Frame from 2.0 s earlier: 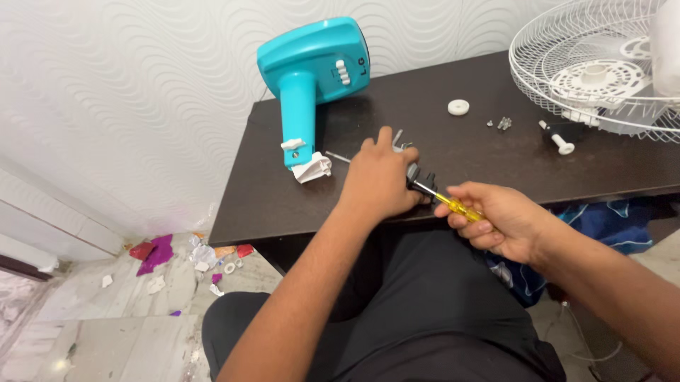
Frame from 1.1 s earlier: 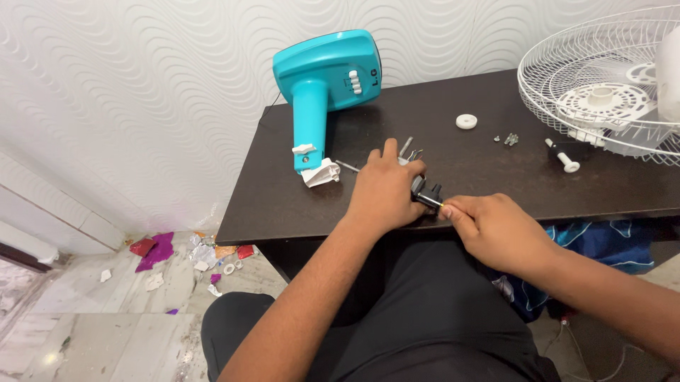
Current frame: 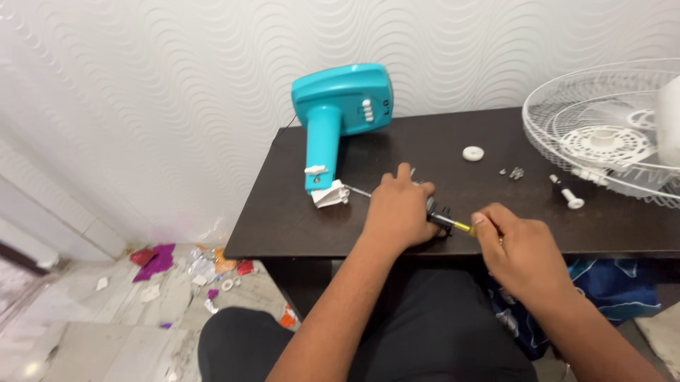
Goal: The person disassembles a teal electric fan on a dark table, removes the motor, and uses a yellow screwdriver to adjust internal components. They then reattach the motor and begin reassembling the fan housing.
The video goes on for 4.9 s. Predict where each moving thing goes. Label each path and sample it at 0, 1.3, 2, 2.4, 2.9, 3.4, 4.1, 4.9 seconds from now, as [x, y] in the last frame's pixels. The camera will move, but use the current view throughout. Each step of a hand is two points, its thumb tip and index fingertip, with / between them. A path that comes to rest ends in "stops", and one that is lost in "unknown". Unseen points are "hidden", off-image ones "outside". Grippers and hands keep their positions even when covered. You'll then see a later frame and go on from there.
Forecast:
yellow screwdriver: [464, 227] [447, 191] [440, 202] [440, 200] [434, 205] [437, 203] [441, 201] [441, 199]
metal fan motor with wires: [410, 201] [399, 166] [394, 166] stops
black plastic gear housing: [441, 221] [426, 179] [420, 179] stops
left hand: [436, 229]/[429, 195] [421, 185]/[422, 155] [414, 185]/[416, 155] stops
right hand: [479, 219]/[480, 227] [448, 186]/[451, 180] [434, 199]/[437, 190] [434, 196]/[439, 192] [426, 215]/[423, 199] [431, 213]/[431, 202] [433, 207]/[437, 196] [435, 207]/[434, 196]

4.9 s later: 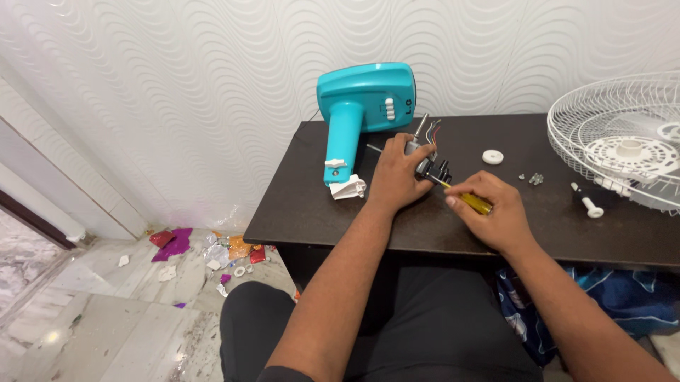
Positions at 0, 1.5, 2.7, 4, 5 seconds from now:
yellow screwdriver: [458, 193] [462, 186] [486, 178] [456, 183] [456, 183]
black plastic gear housing: [438, 171] [440, 166] [438, 173] [445, 185] [447, 183]
right hand: [451, 201]/[450, 190] [459, 193]/[457, 187] [485, 178]/[485, 167] [434, 189]/[443, 181] [433, 188]/[444, 177]

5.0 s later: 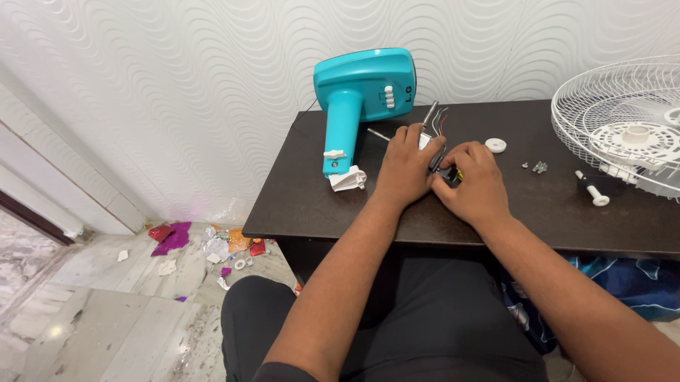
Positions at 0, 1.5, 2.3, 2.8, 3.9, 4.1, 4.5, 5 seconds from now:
yellow screwdriver: [460, 173] hidden [466, 175] [475, 163] [462, 164] [462, 163] [461, 164] [461, 169]
metal fan motor with wires: [421, 147] [422, 148] [416, 145] [408, 146] stops
black plastic gear housing: [449, 174] [448, 173] [445, 162] [438, 160] [434, 156] stops
left hand: [434, 173]/[444, 139] [436, 170]/[443, 140] [438, 171]/[437, 135] [433, 166]/[428, 133] stops
right hand: [436, 179]/[447, 169] [440, 176]/[448, 168] [466, 185]/[478, 177] [482, 158]/[489, 164] [469, 156]/[477, 167] [468, 156]/[477, 169] [467, 158]/[477, 168] [463, 166]/[474, 156]

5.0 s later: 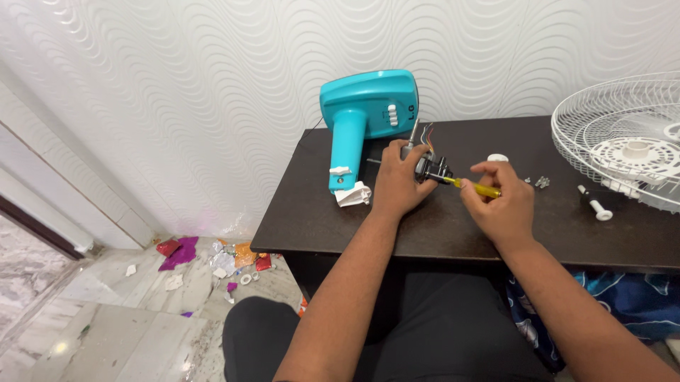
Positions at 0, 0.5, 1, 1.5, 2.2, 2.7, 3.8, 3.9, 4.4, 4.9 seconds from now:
yellow screwdriver: [464, 185] [462, 184] [463, 187] [466, 186] [481, 182] [459, 184] stops
metal fan motor with wires: [408, 161] [406, 160] [408, 161] [408, 161] [414, 163] [416, 162] [423, 164] stops
black plastic gear housing: [438, 170] [436, 169] [439, 169] [439, 170] [442, 177] [444, 178] stops
left hand: [434, 179]/[427, 147] [433, 178]/[425, 147] [434, 179]/[427, 146] [433, 180]/[426, 148] [438, 183]/[432, 151] [439, 185]/[434, 152] [441, 189]/[443, 157] stops
right hand: [466, 182]/[477, 172] [459, 183]/[467, 180] [458, 188]/[460, 180] [459, 187]/[462, 180] [479, 178]/[479, 175] [463, 187]/[467, 177] [448, 186]/[455, 183] [450, 185]/[457, 183] [462, 179]/[466, 175] [479, 177]/[478, 174]

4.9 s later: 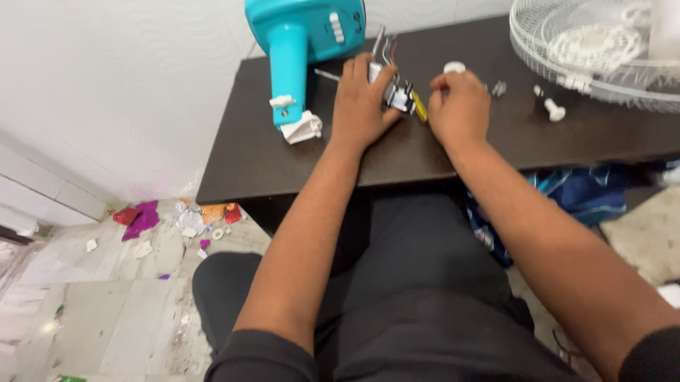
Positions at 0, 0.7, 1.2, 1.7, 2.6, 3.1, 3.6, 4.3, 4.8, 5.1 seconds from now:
small metal screw: hidden hidden [441, 102] [440, 106] [468, 95] [484, 90] hidden hidden hidden hidden
right hand: [438, 90]/[436, 86] [430, 107]/[435, 105] [439, 113]/[449, 95] [427, 143]/[424, 116] [441, 128]/[463, 100] [476, 119]/[479, 96] [471, 120]/[481, 91] [479, 113]/[486, 92] stops

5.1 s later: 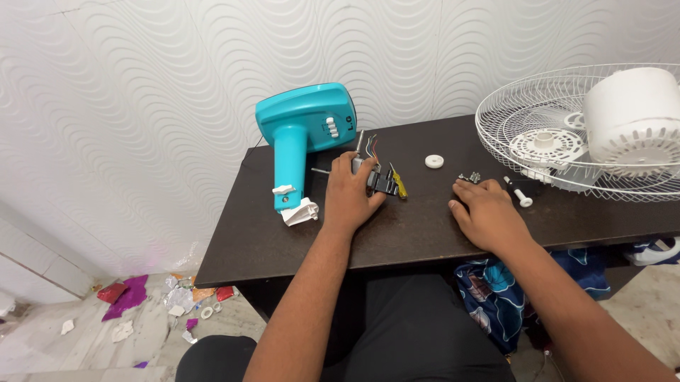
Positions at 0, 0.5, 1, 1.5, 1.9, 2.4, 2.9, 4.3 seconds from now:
left hand: [380, 191]/[374, 160] [381, 192]/[374, 162] [380, 192]/[374, 161] [380, 191]/[373, 161] [380, 191]/[373, 162] [379, 191]/[373, 161] [380, 191]/[372, 160] [373, 182]/[359, 159]
right hand: [453, 204]/[458, 186] [461, 201]/[462, 183] [461, 200]/[464, 183] [461, 199]/[465, 183] [462, 199]/[465, 184] [462, 199]/[466, 186] [462, 199]/[466, 187] [398, 173]/[395, 161]

